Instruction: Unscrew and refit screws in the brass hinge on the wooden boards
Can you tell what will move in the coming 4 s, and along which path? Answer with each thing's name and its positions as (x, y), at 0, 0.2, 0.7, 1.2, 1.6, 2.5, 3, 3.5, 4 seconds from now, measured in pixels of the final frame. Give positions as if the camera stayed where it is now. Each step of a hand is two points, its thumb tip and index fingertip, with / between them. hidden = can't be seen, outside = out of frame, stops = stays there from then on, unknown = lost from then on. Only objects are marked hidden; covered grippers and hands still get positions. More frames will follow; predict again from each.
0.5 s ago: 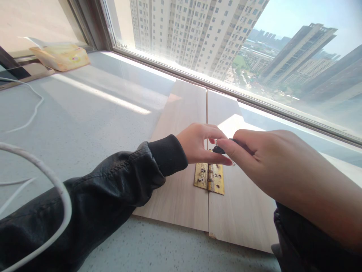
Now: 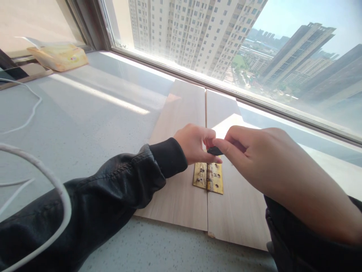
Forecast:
black-handled screwdriver: (216, 150) (222, 139) (222, 146) (219, 146) (217, 142) (221, 145) (221, 145) (222, 140) (219, 144)
left hand: (224, 161)/(211, 151) (224, 152)/(215, 146) (227, 158)/(225, 155) (225, 157)/(224, 154) (222, 153)/(224, 152) (228, 159)/(222, 153) (226, 159)/(217, 150) (227, 159)/(221, 153) (231, 162)/(226, 152)
right hand: (220, 140)/(238, 157) (219, 141)/(229, 146) (226, 141)/(236, 149) (223, 139)/(232, 147) (218, 140)/(219, 142) (215, 139)/(241, 158) (220, 136)/(244, 156) (216, 142)/(229, 147) (220, 132)/(247, 154)

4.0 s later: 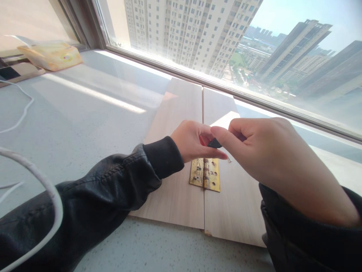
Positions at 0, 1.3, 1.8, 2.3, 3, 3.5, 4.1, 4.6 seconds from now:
black-handled screwdriver: (215, 143) (218, 140) (213, 145) (221, 142) (225, 144) (218, 138) (219, 143) (214, 144)
left hand: (227, 160)/(223, 150) (224, 159)/(219, 156) (225, 158)/(218, 154) (224, 158)/(223, 153) (223, 159)/(221, 152) (223, 159)/(205, 147) (225, 156)/(221, 150) (225, 160)/(218, 150)
right hand: (216, 131)/(243, 152) (212, 145)/(230, 153) (214, 135)/(246, 160) (219, 145)/(238, 159) (216, 145)/(232, 155) (205, 143)/(233, 158) (220, 138)/(234, 151) (216, 136)/(224, 144)

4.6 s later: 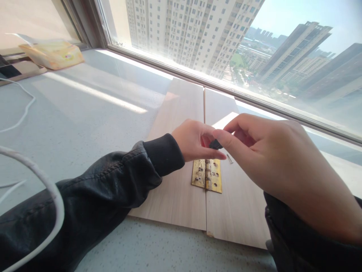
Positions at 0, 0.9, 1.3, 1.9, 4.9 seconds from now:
left hand: (228, 160)/(220, 150) (229, 159)/(226, 153) (227, 159)/(216, 148) (226, 153)/(222, 144) (201, 128)/(197, 131)
right hand: (218, 135)/(227, 144) (225, 141)/(224, 143) (220, 138)/(221, 139) (223, 139)/(213, 137) unknown

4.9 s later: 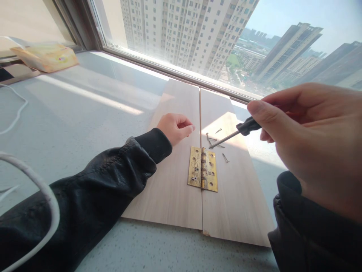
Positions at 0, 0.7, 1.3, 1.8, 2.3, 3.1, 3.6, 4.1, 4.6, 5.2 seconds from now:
black-handled screwdriver: hidden (212, 152) (213, 152) (208, 159) (205, 155) (208, 154) (212, 155) (208, 157) (213, 153) (210, 154)
left hand: (194, 127)/(191, 131) (201, 130)/(197, 136) (203, 162)/(206, 157) (209, 172)/(212, 164) (212, 171)/(215, 162) (216, 169)/(208, 156) (211, 176)/(214, 171) (219, 173)/(211, 163) (212, 171)/(212, 167) (212, 170)/(212, 164)

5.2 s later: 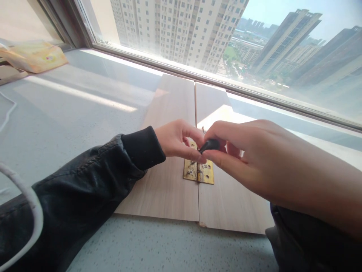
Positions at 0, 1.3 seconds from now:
left hand: (210, 163)/(210, 157) (215, 169)/(208, 158)
right hand: (208, 149)/(221, 156) (199, 135)/(238, 159)

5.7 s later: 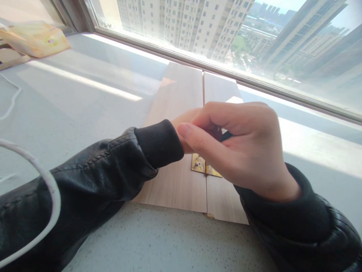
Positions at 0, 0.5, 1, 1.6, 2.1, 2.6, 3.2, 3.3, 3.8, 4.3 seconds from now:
black-handled screwdriver: (225, 137) (226, 143) (224, 141) (223, 139) (226, 148) (230, 139) (228, 136) (227, 136) (218, 138) (222, 141)
right hand: (183, 129)/(192, 145) (183, 134)/(192, 150) (227, 103)/(235, 122) (216, 125)/(265, 141) (225, 130)/(265, 148) (219, 133)/(248, 149) (232, 142)/(241, 149) (236, 143)/(239, 150) (224, 141)/(227, 147) (233, 145)/(227, 148)

